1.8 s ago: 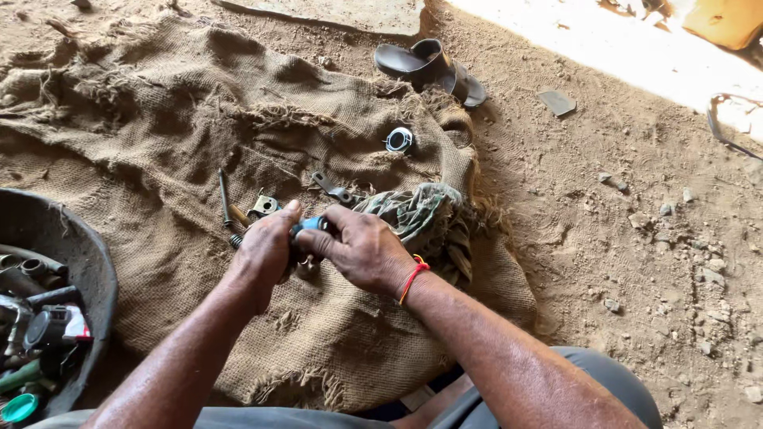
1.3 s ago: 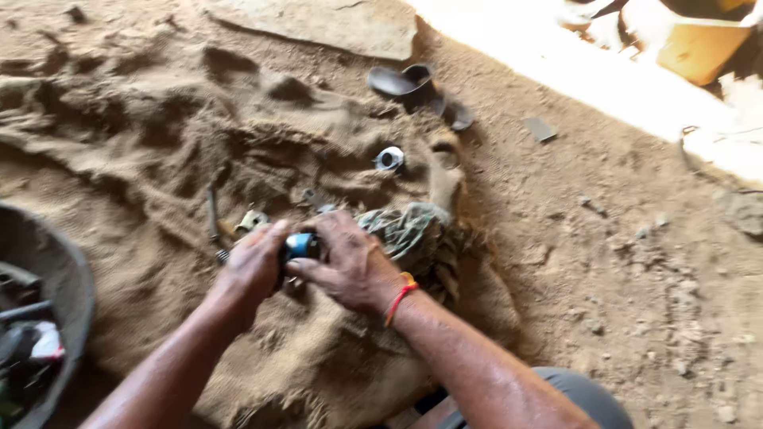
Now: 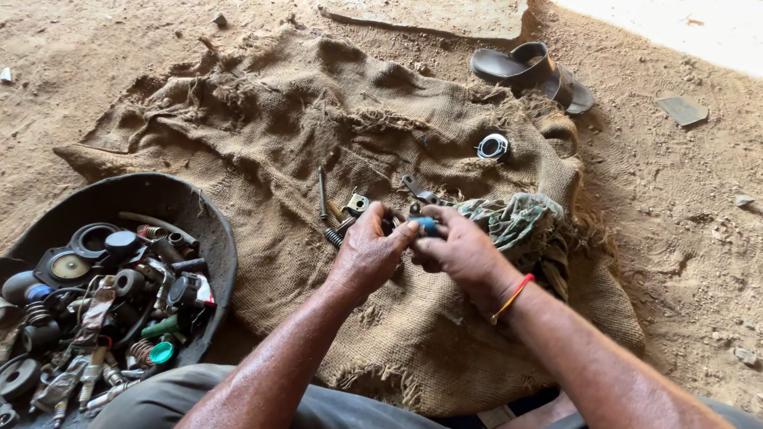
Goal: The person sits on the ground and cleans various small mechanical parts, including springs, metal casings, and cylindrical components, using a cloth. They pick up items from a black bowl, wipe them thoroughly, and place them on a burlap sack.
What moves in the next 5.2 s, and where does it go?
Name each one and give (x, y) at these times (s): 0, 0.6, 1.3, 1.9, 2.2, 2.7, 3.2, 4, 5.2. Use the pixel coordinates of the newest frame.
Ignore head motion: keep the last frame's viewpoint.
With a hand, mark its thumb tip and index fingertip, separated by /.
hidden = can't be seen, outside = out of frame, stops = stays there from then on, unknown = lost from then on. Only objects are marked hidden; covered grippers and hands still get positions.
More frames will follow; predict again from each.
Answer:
blue and metal cylindrical component: (420, 225) (426, 220) (431, 216) (403, 222) (405, 226) (410, 234) (421, 248) (406, 255) (397, 232)
dirty green-grey cloth: (520, 232) (520, 232) (520, 232) (498, 253) (485, 251) (492, 270) (492, 287) (504, 255) (524, 247)
left hand: (411, 225)/(400, 227) (421, 223)/(416, 206) (422, 220)/(410, 204) (432, 245)/(401, 210) (437, 239)/(408, 215) (438, 255)/(424, 234) (440, 271)/(446, 248) (422, 287)/(427, 259) (405, 257)/(409, 238)
right hand: (420, 244)/(421, 215) (439, 206)/(428, 216) (447, 192)/(432, 213) (470, 238)/(476, 229) (474, 197)/(473, 199) (427, 234)/(417, 226) (430, 235)/(419, 222) (422, 253)/(408, 248) (431, 241)/(404, 223)

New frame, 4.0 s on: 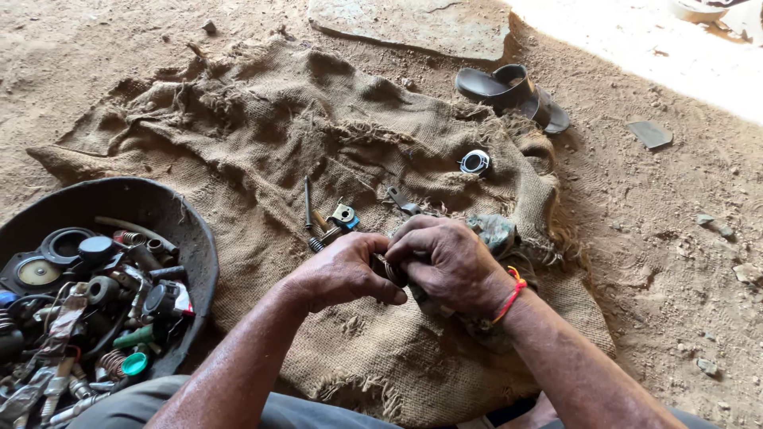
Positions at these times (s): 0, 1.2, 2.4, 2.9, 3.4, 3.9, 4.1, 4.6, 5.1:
blue and metal cylindrical component: (387, 267) (382, 244) (387, 233) (405, 250) (398, 245) (384, 247) (386, 242) (380, 237) (382, 245)
dirty green-grey cloth: (483, 268) (502, 261) (492, 263) (480, 275) (452, 290) (456, 281) (464, 275) (482, 270) (469, 271)
left hand: (403, 298)/(408, 271) (387, 268)/(391, 250) (406, 252)/(387, 225) (421, 267)/(393, 247) (416, 259)/(394, 241) (400, 255)/(384, 248) (397, 251)/(383, 244) (387, 239)/(378, 245) (390, 256)/(377, 257)
right hand: (404, 265)/(390, 260) (413, 253)/(386, 235) (552, 165)/(549, 159) (498, 190)/(487, 187) (431, 231)/(426, 216) (400, 249)/(393, 244) (400, 246)/(393, 234) (393, 257)/(386, 245) (394, 257)/(390, 252)

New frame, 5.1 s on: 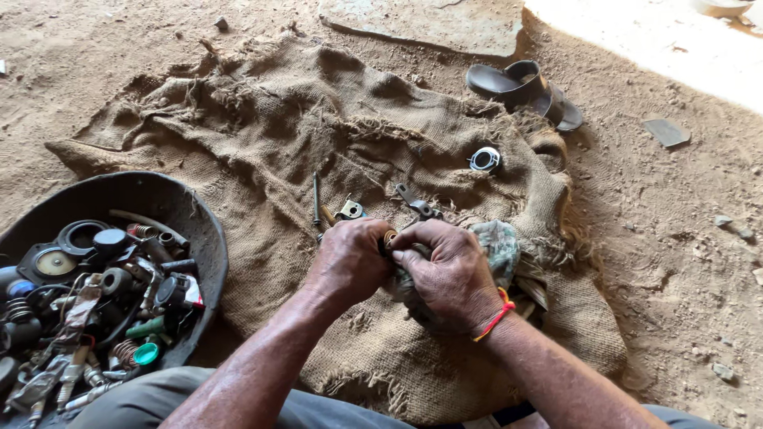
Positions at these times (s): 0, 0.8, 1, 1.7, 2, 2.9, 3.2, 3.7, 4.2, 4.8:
blue and metal cylindrical component: (389, 241) (387, 253) (392, 264) (390, 261) (389, 257) (376, 223) stops
dirty green-grey cloth: (477, 268) (486, 263) (482, 263) (474, 273) (481, 272) (494, 275) (518, 270) (520, 271) (511, 276) (509, 270)
left hand: (397, 252)/(384, 253) (407, 288)/(400, 272) (411, 297)/(409, 279) (404, 286)/(398, 270) (407, 282)/(399, 268) (386, 256)/(371, 203) (213, 203)/(200, 184) (77, 375)/(112, 342) (70, 317)/(57, 278) (66, 324)/(64, 301)
right hand: (401, 253)/(398, 248) (415, 269)/(403, 261) (416, 267)/(403, 264) (406, 252)/(397, 246) (409, 260)/(402, 257) (510, 188)/(505, 186) (559, 168)/(556, 163) (555, 168)/(551, 164) (541, 177)/(538, 171) (535, 176)/(531, 171)

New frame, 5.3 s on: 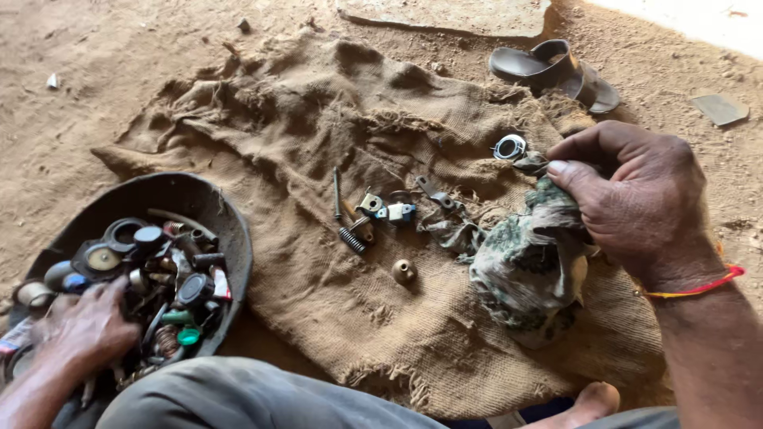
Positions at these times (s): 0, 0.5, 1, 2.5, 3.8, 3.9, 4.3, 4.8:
dirty green-grey cloth: (528, 265) (531, 261) (533, 265) (458, 275) (515, 300) (515, 300) (515, 300) (521, 277)
spark plug: hidden hidden hidden (419, 227) (439, 247) (444, 245) (399, 211) (408, 202)
left hand: (133, 329)/(128, 280) (173, 284)/(171, 267) (183, 298)/(174, 282) (419, 227)/(428, 246) (439, 250)/(434, 195) (441, 250)/(434, 195) (395, 204)/(403, 186) (406, 216)/(417, 193)
right hand: (563, 165)/(559, 159) (566, 167)/(562, 162) (562, 163)/(557, 162) (431, 239)/(423, 222) (450, 268)/(434, 238) (456, 263)/(445, 240) (465, 230)/(454, 217) (511, 255)/(500, 241)

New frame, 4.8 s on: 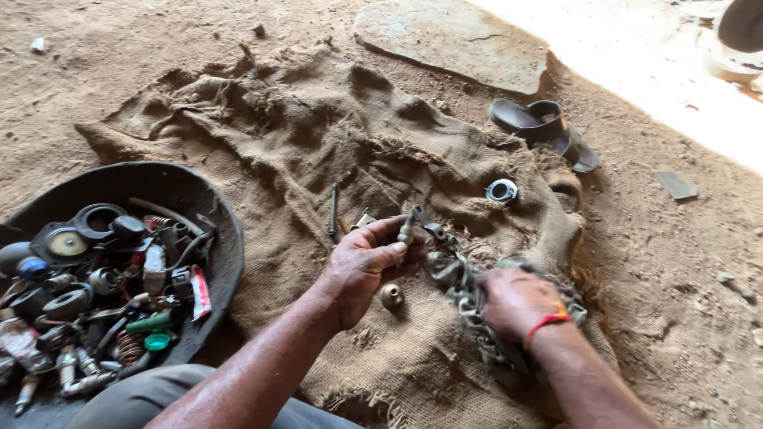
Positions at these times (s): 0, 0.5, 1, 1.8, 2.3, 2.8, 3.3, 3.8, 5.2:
dirty green-grey cloth: (501, 316) (481, 328) (481, 329) (487, 318) (501, 307) (486, 331) (496, 307) (498, 319) (461, 337)
spark plug: (407, 231) (420, 261) (422, 283) (429, 290) (429, 261) (427, 270) (411, 251) (417, 261) (418, 261)
left hand: (404, 245)/(416, 223) (413, 254)/(427, 258) (426, 267)/(429, 289) (441, 297)/(432, 296) (428, 268)/(426, 237) (422, 259)/(433, 255) (418, 260)/(424, 253) (406, 246)/(406, 252) (409, 244)/(413, 246)
right hand: (492, 294)/(482, 278) (440, 266)/(434, 258) (436, 282)/(436, 285) (434, 276)/(431, 284) (518, 234)/(517, 231) (441, 267)/(437, 264) (517, 230)/(519, 227) (430, 283)/(421, 277) (432, 267)/(434, 264)

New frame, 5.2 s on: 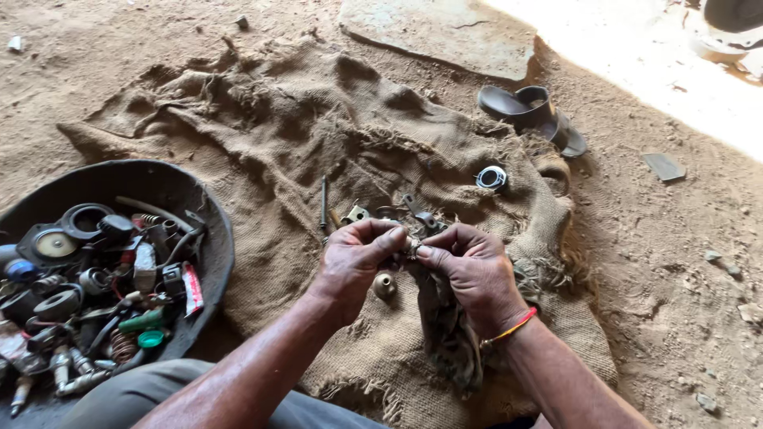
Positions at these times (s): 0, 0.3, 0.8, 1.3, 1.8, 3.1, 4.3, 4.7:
dirty green-grey cloth: (451, 316) (463, 327) (459, 326) (455, 324) (453, 321) (453, 322) (456, 313) (557, 254)
spark plug: (408, 244) (406, 239) (410, 237) (386, 224) (411, 238) (414, 253) (415, 240) (385, 246)
left hand: (398, 228)/(402, 229) (400, 223)/(402, 240) (400, 226)/(402, 238) (368, 206)/(376, 212) (396, 228)/(403, 223) (408, 240)/(410, 250) (404, 231)/(420, 246) (384, 226)/(395, 233)
right hand: (421, 249)/(423, 246) (418, 254)/(423, 251) (421, 247)/(424, 245) (418, 266)/(420, 265) (424, 249)/(426, 247) (423, 259)/(418, 254) (431, 243)/(427, 238) (693, 182)/(729, 152)

